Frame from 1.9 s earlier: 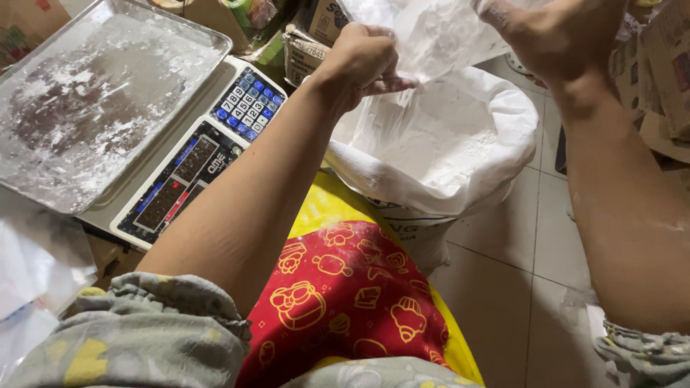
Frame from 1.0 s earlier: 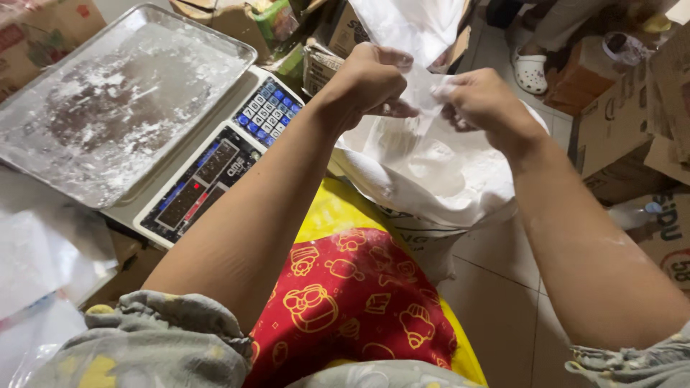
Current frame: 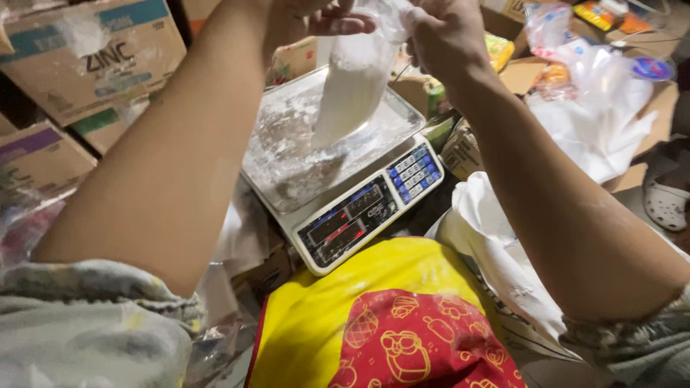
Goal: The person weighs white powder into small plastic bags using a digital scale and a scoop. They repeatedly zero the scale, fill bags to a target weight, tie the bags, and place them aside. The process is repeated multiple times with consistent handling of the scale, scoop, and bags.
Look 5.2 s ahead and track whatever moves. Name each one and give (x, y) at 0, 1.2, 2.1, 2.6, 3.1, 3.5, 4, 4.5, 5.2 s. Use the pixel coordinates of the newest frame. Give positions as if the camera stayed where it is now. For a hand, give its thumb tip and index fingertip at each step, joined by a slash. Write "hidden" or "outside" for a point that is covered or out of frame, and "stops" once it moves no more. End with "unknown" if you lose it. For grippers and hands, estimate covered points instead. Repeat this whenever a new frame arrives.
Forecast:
small clear plastic bag of white powder: (356, 75) (322, 125) (342, 106) (393, 112) (441, 118) (610, 162) outside outside outside
left hand: (355, 1)/outside (270, 148)/(271, 132) (315, 146)/(315, 142) (284, 149)/(291, 153) (383, 146)/(395, 150) (542, 169)/(550, 189) (584, 224)/(576, 228) (557, 220)/(547, 224) (639, 218)/(637, 233)
right hand: (406, 11)/(405, 34) (320, 108)/(331, 88) (393, 61)/(384, 65) unknown

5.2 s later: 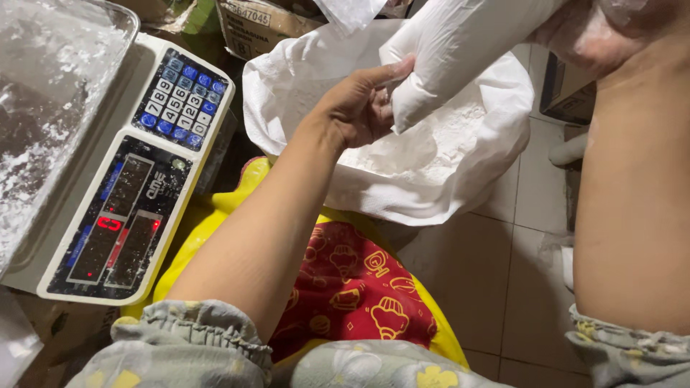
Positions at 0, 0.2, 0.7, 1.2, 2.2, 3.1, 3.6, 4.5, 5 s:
small clear plastic bag of white powder: (469, 45) (455, 42) (458, 48) (462, 45) hidden outside outside outside outside
left hand: (405, 63)/(416, 75) (414, 48)/(419, 56) (424, 119)/(424, 99) (398, 90)/(401, 91) (392, 114)/(394, 124) (114, 83)/(158, 81) outside/(4, 112) outside outside

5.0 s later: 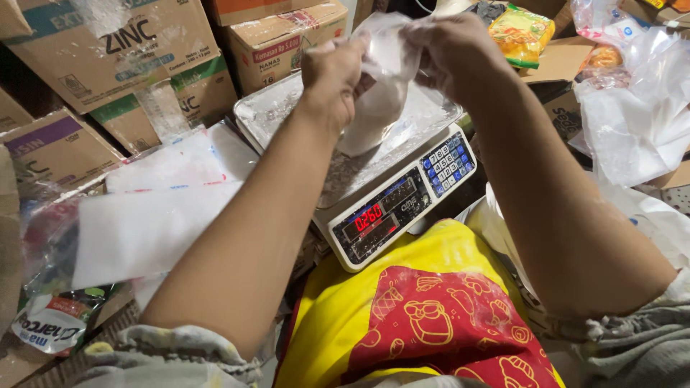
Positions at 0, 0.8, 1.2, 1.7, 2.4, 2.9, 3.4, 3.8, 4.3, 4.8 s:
small clear plastic bag of white powder: (377, 86) (355, 89) (349, 90) stops
blue plastic scoop: (607, 220) (607, 220) (607, 220) (607, 220) (607, 220) (607, 220) (596, 215) (619, 212) outside hidden
left hand: (364, 34)/(364, 46) (355, 26)/(334, 55) (286, 61)/(291, 81) (309, 105)/(325, 118) (400, 144)/(409, 161) (518, 202)/(512, 212) (552, 212)/(540, 214) (546, 210)/(533, 212) (513, 195)/(501, 194) (405, 140)/(385, 133)
right hand: (405, 30)/(401, 37) (375, 39)/(379, 32) (409, 47)/(406, 60) (415, 96)/(414, 93) (430, 156)/(428, 149) (545, 188)/(546, 178) (584, 224)/(579, 214) (606, 229)/(599, 232) (687, 211)/(662, 193) (554, 84)/(544, 68)

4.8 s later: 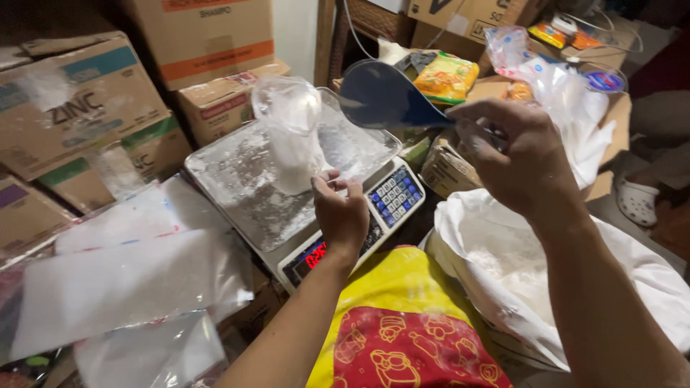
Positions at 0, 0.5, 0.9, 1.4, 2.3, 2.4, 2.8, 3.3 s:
blue plastic scoop: (415, 105) (262, 101) (240, 125) (277, 131) (306, 134) (306, 131) (307, 123) (313, 114)
left hand: (354, 180)/(335, 174) (301, 175)/(253, 166) (310, 149)/(269, 128) (301, 157)/(264, 125) (278, 160)/(258, 129) (279, 159)/(258, 129) (282, 158)/(263, 130) (274, 155)/(256, 131)
right hand: (463, 128)/(454, 114) (342, 93)/(342, 93) (339, 114)/(335, 117) (354, 112)/(347, 112) (366, 126)/(356, 121) (373, 123)/(364, 119) (391, 114)/(385, 115) (400, 103)/(393, 104)

